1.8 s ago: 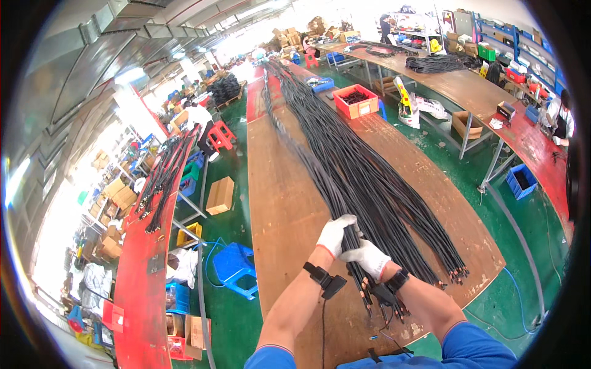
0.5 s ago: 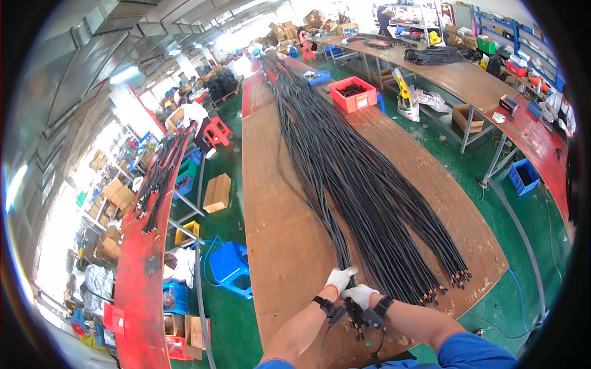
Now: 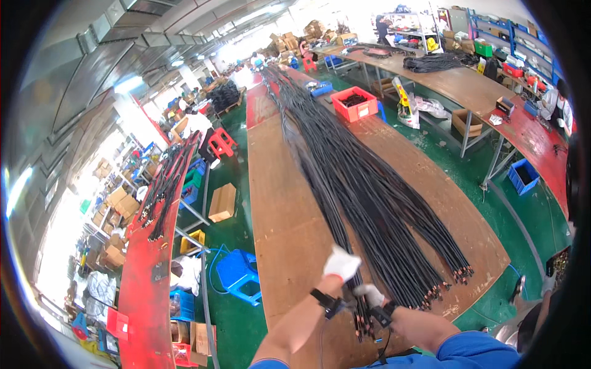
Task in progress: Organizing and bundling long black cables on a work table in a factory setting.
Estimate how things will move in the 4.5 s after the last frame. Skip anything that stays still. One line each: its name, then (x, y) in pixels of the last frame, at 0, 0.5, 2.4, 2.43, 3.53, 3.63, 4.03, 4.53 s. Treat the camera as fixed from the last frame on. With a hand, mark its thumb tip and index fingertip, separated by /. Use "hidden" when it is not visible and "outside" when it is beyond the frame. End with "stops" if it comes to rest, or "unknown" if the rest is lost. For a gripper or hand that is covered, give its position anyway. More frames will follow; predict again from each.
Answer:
long black cable bundle: (319, 196) (315, 207) (330, 230) (334, 231) (351, 279) stops
left hand: (354, 259)/(337, 252) (350, 269)/(354, 274) (363, 283)/(359, 285) (364, 284)/(359, 286) (359, 315)/(359, 317) stops
right hand: (352, 291)/(342, 293) (346, 301)/(348, 306) (365, 320)/(364, 324) (365, 319)/(364, 325) (388, 306)/(396, 299) (386, 304)/(392, 300) (358, 307)/(361, 310) (364, 320)/(370, 317)

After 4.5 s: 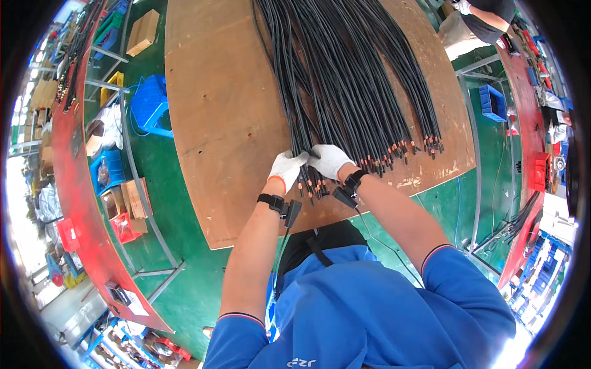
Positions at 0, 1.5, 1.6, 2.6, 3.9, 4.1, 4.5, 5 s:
long black cable bundle: (292, 101) (291, 91) (304, 93) (287, 79) (285, 108) (279, 115) (283, 109) (286, 60)
left hand: (306, 154)/(306, 158) (300, 161)/(296, 167) (309, 158)/(303, 162) (300, 156)/(293, 161) (305, 159)/(303, 157) (301, 166)/(301, 165) (296, 175)/(299, 180) (316, 172)/(303, 171)
right hand: (308, 160)/(315, 157) (324, 155)/(333, 152) (334, 152)/(342, 150) (326, 149)/(333, 149) (333, 139)/(345, 132) (338, 138)/(349, 132) (329, 140)/(332, 140) (325, 148)/(325, 149)

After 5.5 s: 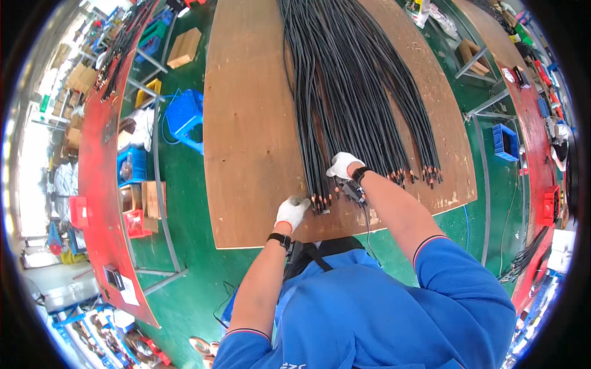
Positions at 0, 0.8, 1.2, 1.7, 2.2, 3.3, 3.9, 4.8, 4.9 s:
long black cable bundle: (306, 129) (306, 123) (306, 124) (311, 112) (317, 90) outside stops
left hand: (306, 201)/(302, 199) (283, 226)/(282, 228) (275, 242)/(275, 243) (270, 248)/(270, 249) (268, 245)/(267, 245) (214, 252)/(218, 254) (182, 237)/(186, 236) (175, 134)/(179, 133) (175, 132)/(180, 132)
right hand: (330, 174)/(336, 172) (318, 168)/(325, 163) (310, 175)/(321, 168) (319, 171)/(330, 169) (323, 139)/(331, 139) (259, 177)/(271, 163) (237, 199)/(261, 179) (244, 161)/(265, 160) (243, 164)/(267, 160)

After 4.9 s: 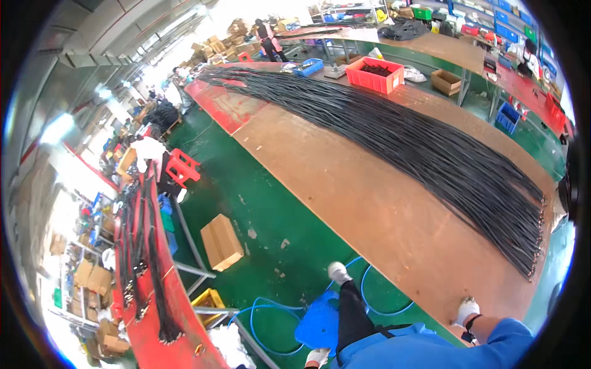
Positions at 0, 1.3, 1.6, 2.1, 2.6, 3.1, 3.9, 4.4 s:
left hand: (328, 354)/(330, 349) (216, 228)/(215, 230) (206, 194)/(207, 197) (188, 149)/(189, 150) (201, 129)/(202, 130) (189, 126)/(190, 129) (184, 120)/(184, 122) (178, 123)/(179, 125)
right hand: (450, 322)/(463, 302) (268, 142)/(276, 137) (234, 136)/(240, 131) (241, 132)/(246, 132) (218, 104)/(221, 104) (218, 107)/(221, 110) (200, 94)/(202, 92) (202, 96)/(204, 96)

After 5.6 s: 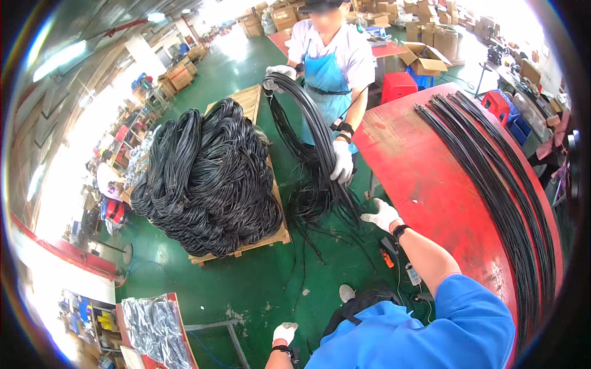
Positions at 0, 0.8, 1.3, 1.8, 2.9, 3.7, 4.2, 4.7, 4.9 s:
long black cable bundle: (305, 152) (331, 123) (368, 40) (321, 151) (464, 212) (446, 222) (469, 300) (505, 307) (492, 323)
left hand: (294, 326)/(293, 326) (313, 255)/(294, 235) (349, 234)/(354, 212) (344, 278)/(349, 266) (473, 353)/outside unknown
right hand: (360, 220)/(374, 201) (315, 202)/(309, 203) (312, 86)/(307, 107) (350, 289)/(333, 241) unknown

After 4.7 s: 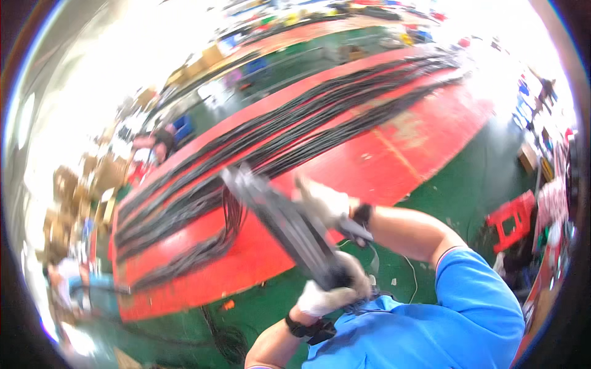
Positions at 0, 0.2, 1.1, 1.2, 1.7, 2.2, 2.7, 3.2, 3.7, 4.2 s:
long black cable bundle: (231, 217) (312, 204) (431, 105) (435, 105) (463, 99) (476, 134) (494, 120) (509, 103) (513, 103) (517, 95)
left hand: (354, 293)/(357, 273) (358, 183)/(367, 171) (462, 118)/(463, 121) (461, 107)/(459, 111) (428, 69)/(432, 76) (437, 131)/(440, 133) (463, 108)/(466, 112) (491, 93)/(494, 99) (495, 96)/(492, 100) (505, 92)/(508, 96)
right hand: (293, 189)/(282, 209) (412, 235)/(371, 258) (438, 89)/(433, 109) (447, 94)/(439, 112) (486, 115)/(486, 127) (510, 137)/(504, 145) (521, 127)/(515, 131) (527, 111)/(523, 112) (529, 103)/(526, 104) (529, 94)/(526, 95)

